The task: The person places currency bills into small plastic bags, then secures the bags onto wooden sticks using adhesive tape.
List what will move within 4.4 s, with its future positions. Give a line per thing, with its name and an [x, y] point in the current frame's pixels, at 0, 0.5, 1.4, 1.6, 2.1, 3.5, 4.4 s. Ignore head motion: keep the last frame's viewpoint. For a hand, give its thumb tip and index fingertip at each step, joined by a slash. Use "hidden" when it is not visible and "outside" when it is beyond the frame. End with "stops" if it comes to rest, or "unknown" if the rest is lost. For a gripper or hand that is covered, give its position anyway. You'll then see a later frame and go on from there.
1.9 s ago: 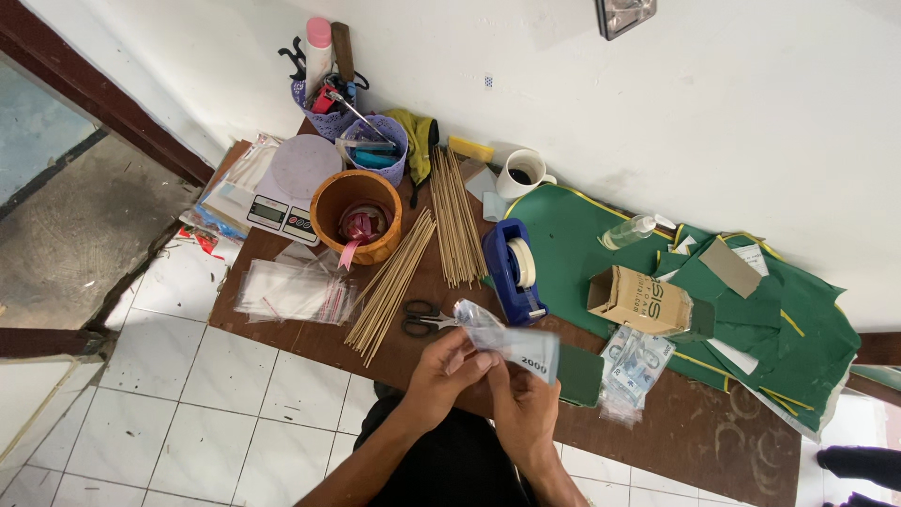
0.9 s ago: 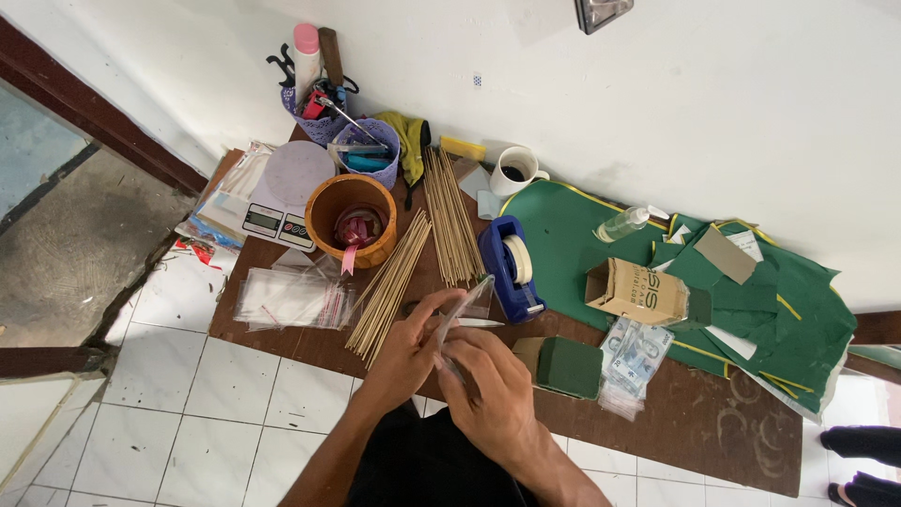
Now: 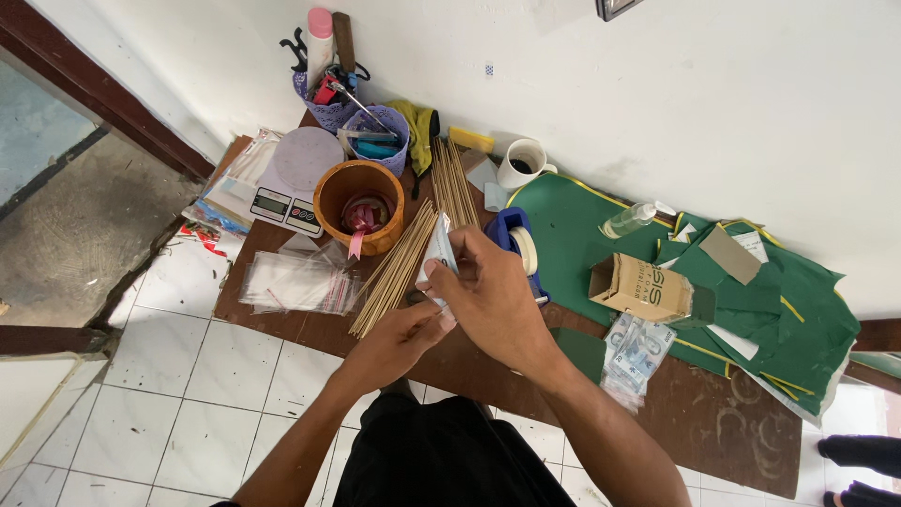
2000 banknote in a clear plastic bag: [439, 261] [458, 299] [493, 346] [501, 347] [469, 329] [469, 365] [478, 370]
left hand: [446, 321]/[452, 325] [432, 320]/[437, 345] [451, 362]/[473, 366] [470, 359]/[476, 371] [437, 334]/[451, 340] [444, 351]/[414, 378] [450, 359]/[441, 389]
right hand: [436, 267]/[437, 260] [460, 321]/[467, 317] [503, 321]/[490, 315] [496, 333]/[489, 315] [494, 331]/[487, 329] [473, 384]/[455, 349] [466, 381]/[460, 364]

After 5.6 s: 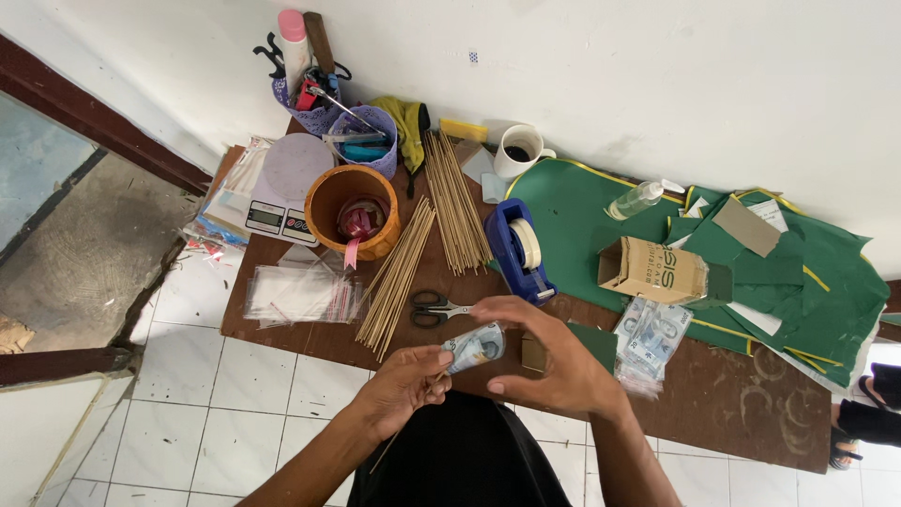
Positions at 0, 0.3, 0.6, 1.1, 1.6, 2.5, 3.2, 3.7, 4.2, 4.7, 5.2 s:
2000 banknote in a clear plastic bag: [474, 346] [453, 330] [443, 321] [470, 349] [475, 359] [499, 309] [528, 306] [522, 308] [521, 308] [522, 310] [543, 316]
wooden stick: [386, 448] [394, 425] [411, 416] [439, 402] hidden hidden [426, 399] [416, 402] [412, 396] [452, 409] [490, 421]
left hand: [452, 359]/[454, 363] [429, 343]/[426, 353] [423, 339]/[419, 352] [442, 361]/[449, 356] [450, 365]/[456, 367] [482, 331]/[477, 336] [515, 332]/[509, 332] [513, 339]/[509, 335] [510, 336]/[505, 334] [506, 333]/[501, 344] [517, 338]/[510, 355]
right hand: [486, 387]/[475, 321] [560, 348]/[555, 332] [606, 322]/[603, 321] [540, 283]/[542, 290] [546, 292]/[546, 295] [555, 308]/[554, 309] [530, 344]/[530, 339] [525, 341]/[526, 344] [521, 338]/[522, 339] [518, 337]/[530, 341] [554, 345]/[560, 359]

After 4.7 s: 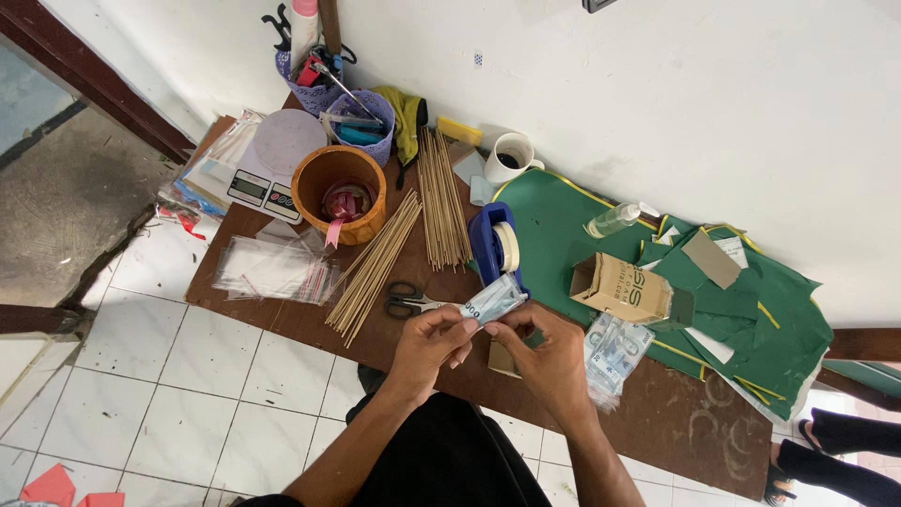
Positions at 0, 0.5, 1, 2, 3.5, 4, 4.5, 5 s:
2000 banknote in a clear plastic bag: [493, 301] [512, 310] [555, 327] [590, 334] [580, 255] [499, 258] [465, 275] [423, 267]
wooden stick: [413, 391] [449, 407] [516, 424] [570, 424] [521, 367] [469, 372] hidden hidden
left hand: [474, 323]/[469, 333] [484, 329]/[475, 345] [523, 341]/[536, 349] [593, 363]/[590, 337] [556, 292]/[555, 256] [507, 291]/[530, 287] [466, 302]/[451, 319] [415, 299]/[426, 306]
right hand: [486, 325]/[497, 330] [519, 336]/[524, 351] [513, 410]/[515, 416] [555, 427]/[556, 432] [516, 359]/[516, 366] [538, 333]/[536, 325] [475, 292]/[481, 286] [433, 271]/[446, 262]

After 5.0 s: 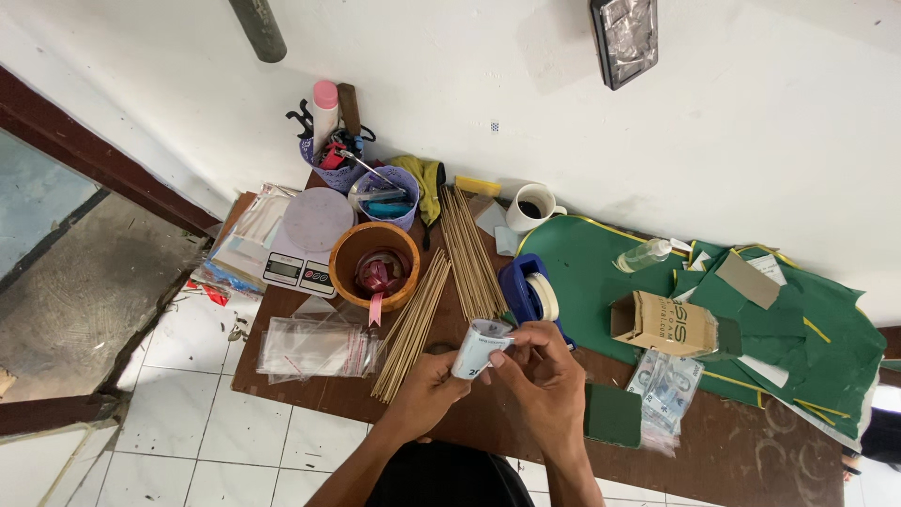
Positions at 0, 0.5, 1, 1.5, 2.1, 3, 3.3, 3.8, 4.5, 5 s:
2000 banknote in a clear plastic bag: [480, 348] [473, 341] [479, 333] [488, 333] [501, 335] [509, 335] stops
wooden stick: hidden hidden [402, 435] [416, 431] hidden hidden [452, 430] hidden hidden hidden
left hand: [473, 378]/[485, 384] [464, 370]/[467, 385] [472, 356]/[480, 385] [479, 357]/[482, 361] [487, 356]/[492, 358] [488, 349]/[489, 351] [488, 347]/[491, 350] [486, 345]/[486, 347] [485, 346]/[486, 349] [493, 353]/[486, 347]
right hand: [494, 356]/[507, 346] [474, 360]/[484, 368] [479, 355]/[494, 365] [491, 358]/[513, 364] [506, 359]/[516, 359] [509, 353]/[512, 356] [510, 355]/[510, 351] [512, 359]/[513, 356] stops

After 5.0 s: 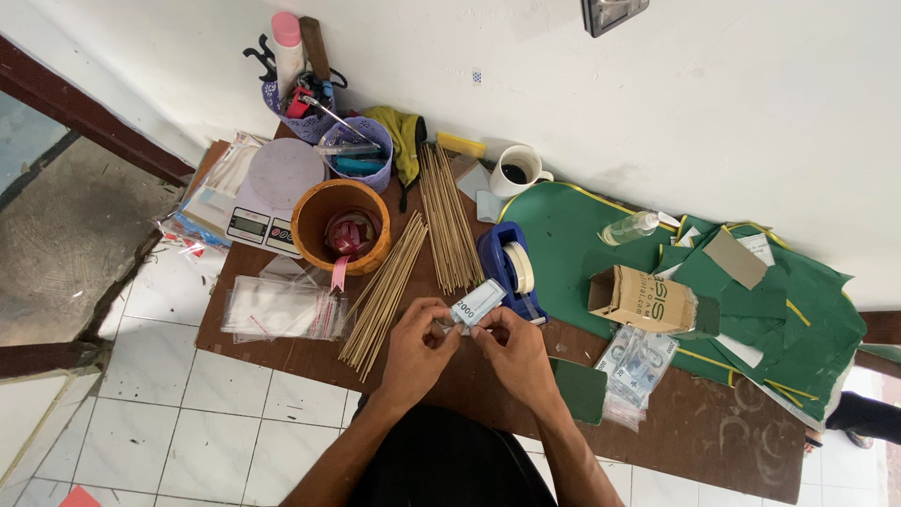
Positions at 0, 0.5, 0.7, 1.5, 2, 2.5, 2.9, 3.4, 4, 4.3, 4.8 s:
2000 banknote in a clear plastic bag: [477, 303] [475, 299] [473, 301] [478, 320] [472, 330] [469, 330] [465, 324] [456, 325] [451, 330] [442, 330] [455, 311]
left hand: [458, 325]/[452, 319] [461, 325]/[458, 323] [455, 323]/[456, 324] [454, 338]/[436, 324] [466, 329]/[465, 323] [462, 330]/[462, 328] [457, 335]/[457, 339] [448, 328]/[451, 326] [445, 332]/[444, 326] [434, 319]/[438, 304] [429, 363]/[422, 346]
right hand: [473, 333]/[477, 332] [474, 325]/[477, 323] [474, 329]/[477, 325] [471, 338]/[479, 322] [480, 339]/[477, 322] [477, 322]/[471, 323] [468, 316]/[469, 319] [456, 314]/[458, 322] [459, 307]/[453, 311] [468, 300]/[465, 295] [486, 280]/[482, 282]

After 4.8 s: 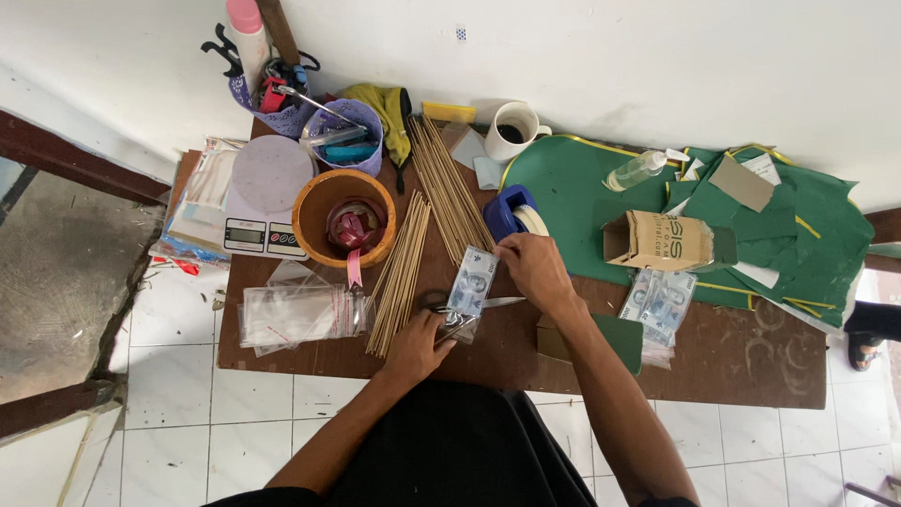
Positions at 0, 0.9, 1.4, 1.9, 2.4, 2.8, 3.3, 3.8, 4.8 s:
2000 banknote in a clear plastic bag: [472, 286] [476, 288] [455, 244] [390, 218] [395, 225] [411, 231] [447, 296] [449, 265] [449, 274]
wooden stick: hidden [439, 342] [419, 337] [463, 266] [473, 286] [488, 293] [497, 311] [543, 328] [555, 403]
left hand: [453, 340]/[443, 325] [463, 284]/[456, 279] [441, 250]/[436, 249] [399, 241]/[393, 220] [451, 262]/[445, 242] [455, 268]/[449, 245] [444, 270]/[454, 256] [448, 305]/[442, 308] [413, 278]/[418, 284]
right hand: [500, 250]/[496, 252] [510, 301]/[508, 299] [438, 317]/[444, 307] [473, 271]/[458, 272] [487, 294]/[466, 307] [506, 301]/[491, 324] [514, 319]/[508, 334] [538, 324]/[537, 317] [470, 333]/[477, 322]

